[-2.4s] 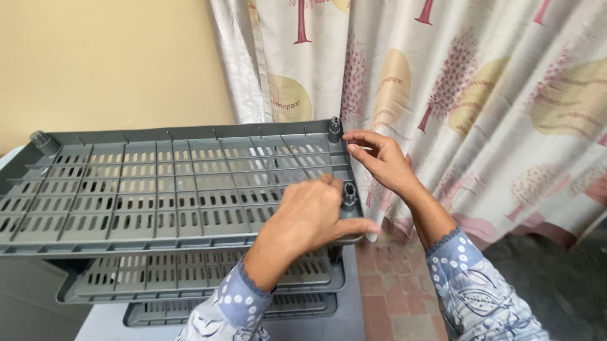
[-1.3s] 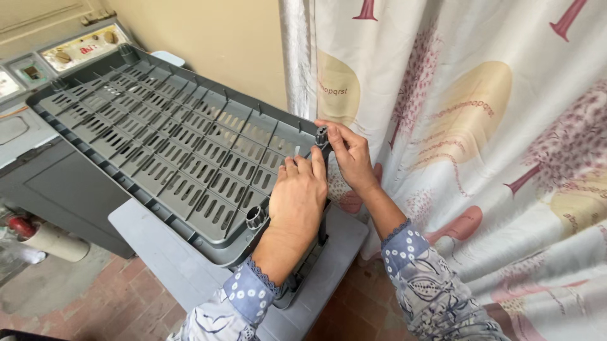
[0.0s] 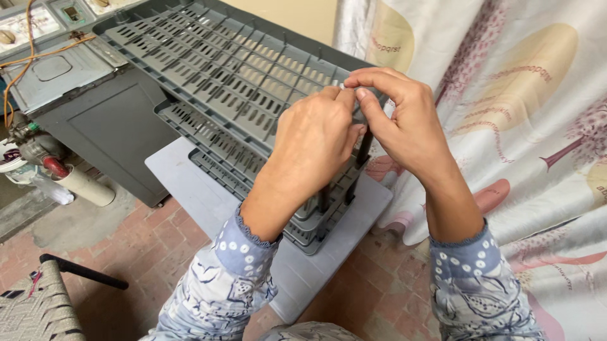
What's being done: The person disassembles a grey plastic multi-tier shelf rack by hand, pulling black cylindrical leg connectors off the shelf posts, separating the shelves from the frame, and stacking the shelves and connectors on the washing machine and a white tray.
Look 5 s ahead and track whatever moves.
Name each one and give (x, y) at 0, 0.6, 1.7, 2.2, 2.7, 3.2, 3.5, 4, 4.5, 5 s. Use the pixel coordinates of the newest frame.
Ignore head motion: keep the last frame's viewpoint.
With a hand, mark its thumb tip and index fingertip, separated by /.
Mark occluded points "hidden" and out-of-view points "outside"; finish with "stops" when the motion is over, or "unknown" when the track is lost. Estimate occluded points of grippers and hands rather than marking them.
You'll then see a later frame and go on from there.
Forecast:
black plastic leg connector: hidden hidden (160, 35) (160, 35) (160, 35) (155, 32) (133, 15) outside outside outside
left hand: (361, 126)/(350, 101) (186, 175)/(171, 120) (60, 47)/(57, 31) (102, 29)/(101, 23) (138, 30)/(139, 27) (150, 29)/(148, 30) (124, 4)/(122, 4) outside outside (108, 34)/(135, 0)
right hand: (360, 91)/(351, 77) (171, 142)/(190, 107) (45, 40)/(42, 25) (76, 33)/(79, 23) (137, 38)/(140, 28) (145, 42)/(148, 33) (125, 19)/(132, 5) outside outside outside

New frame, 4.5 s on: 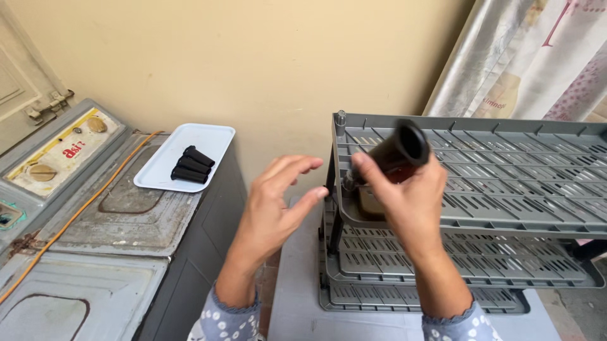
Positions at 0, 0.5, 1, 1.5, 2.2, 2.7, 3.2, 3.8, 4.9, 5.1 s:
black plastic leg connector: (391, 153) (382, 157) (374, 168) (375, 170) (367, 160) stops
black plastic leg connector: (189, 175) (189, 175) (189, 175) (189, 175) (189, 175) (189, 175) (186, 176) (181, 167) (369, 78) (364, 85)
left hand: (327, 191)/(320, 159) (365, 219)/(349, 158) (353, 231)/(351, 150) (357, 238)/(353, 159) (281, 192)/(281, 154) (178, 188)/(170, 180) (173, 180)/(166, 169) (167, 162)/(162, 155) (339, 117)/(338, 91) (348, 130)/(339, 99)
right hand: (359, 158)/(379, 155) (359, 155)/(373, 164) (350, 169)/(365, 173) (348, 173)/(365, 171) (264, 174)/(271, 157) (187, 187)/(186, 177) (199, 188)/(200, 174) (186, 178)/(194, 165) (358, 76)/(366, 61) (353, 87)/(361, 78)

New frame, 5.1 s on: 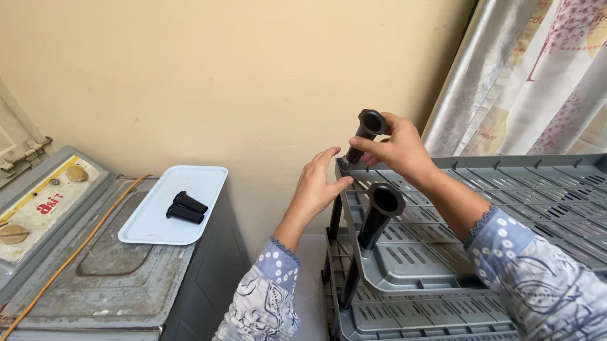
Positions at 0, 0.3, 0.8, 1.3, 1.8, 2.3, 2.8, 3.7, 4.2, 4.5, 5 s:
black plastic leg connector: (364, 137) (357, 141) (345, 140) (343, 149) (340, 145) (353, 145) stops
black plastic leg connector: (185, 214) (185, 214) (185, 214) (185, 214) (185, 214) (185, 214) (185, 214) (177, 217) (166, 227) (160, 233) (278, 296)
left hand: (350, 180)/(337, 148) (357, 184)/(335, 153) (354, 184)/(337, 153) (352, 187)/(343, 159) (349, 183)/(342, 156) (355, 182)/(339, 155) (314, 203)/(312, 189) (161, 260)/(152, 248) (162, 257)/(154, 247) (162, 252)/(145, 230) (279, 324)/(266, 283)
right hand: (354, 141)/(360, 130) (349, 144)/(359, 108) (331, 137)/(343, 125) (330, 146)/(339, 133) (328, 142)/(335, 127) (341, 126)/(371, 87) (288, 223)/(294, 177) (179, 233)/(178, 212) (162, 238)/(170, 222) (157, 247)/(153, 224) (275, 316)/(276, 280)

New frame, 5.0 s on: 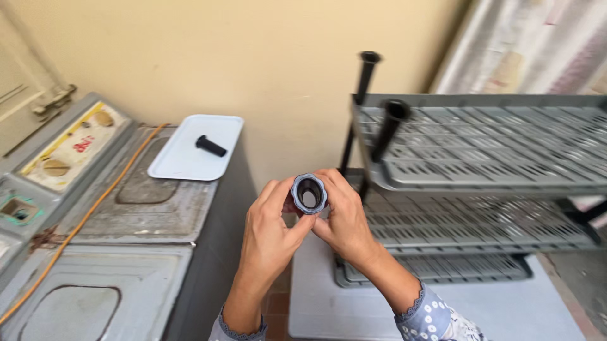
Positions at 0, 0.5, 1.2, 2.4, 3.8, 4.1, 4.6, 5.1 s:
black plastic leg connector: (309, 194) (562, 219) outside outside outside stops
left hand: (312, 212)/(301, 180) (585, 262)/(564, 208) outside outside outside outside (558, 301)/(563, 274) (328, 283)/(314, 247)
right hand: (307, 209)/(309, 180) (547, 242)/(567, 210) outside outside outside outside (559, 300)/(532, 260) (317, 272)/(300, 241)

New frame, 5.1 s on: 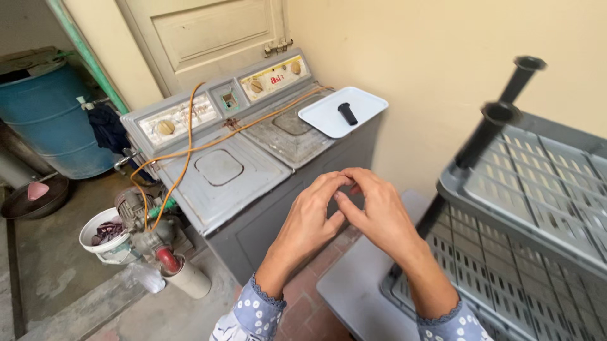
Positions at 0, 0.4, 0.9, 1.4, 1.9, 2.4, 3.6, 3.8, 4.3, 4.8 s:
black plastic leg connector: (347, 114) (347, 114) (347, 114) (343, 117) (336, 106) (361, 128) outside outside hidden outside
left hand: (342, 210)/(346, 180) (322, 161)/(324, 134) (326, 129)/(325, 114) (321, 134)/(321, 123) (327, 112)/(324, 103) (350, 132)/(357, 110) outside outside unknown
right hand: (338, 195)/(342, 173) (321, 148)/(322, 141) (330, 128)/(336, 125) (339, 127)/(350, 119) (330, 116)/(340, 105) (350, 130)/(359, 113) outside outside unknown

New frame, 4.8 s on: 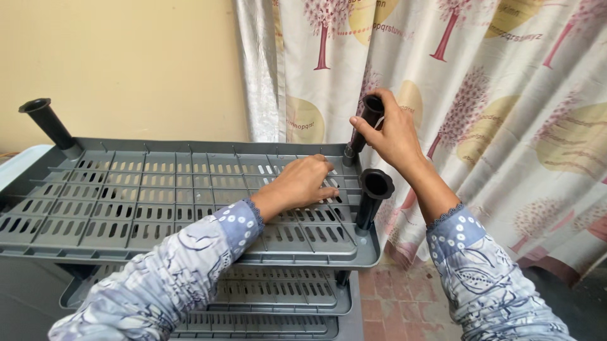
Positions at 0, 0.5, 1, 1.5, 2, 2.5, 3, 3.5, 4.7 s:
grey plastic three-tier shelf rack: (194, 232) (194, 232) (194, 232) (194, 232) (194, 232) (194, 232) (194, 232) (228, 247) (198, 299)
black plastic leg connector: (365, 124) (354, 128) (353, 131) (350, 132) (352, 134) (352, 134) (352, 134) (352, 134) hidden
left hand: (335, 195)/(326, 175) (348, 195)/(340, 172) (349, 197)/(342, 173) (347, 195)/(341, 174) (328, 203)/(324, 171) (301, 296)/(302, 287) (189, 310)/(190, 306) (100, 288)/(96, 277) (70, 274)/(69, 282)
right hand: (352, 118)/(369, 95) (341, 124)/(353, 102) (337, 117)/(350, 108) (336, 118)/(348, 108) (344, 126)/(369, 98) (361, 236)/(358, 236) (352, 277)/(356, 269) (357, 281)/(359, 266) (367, 285)/(364, 290)

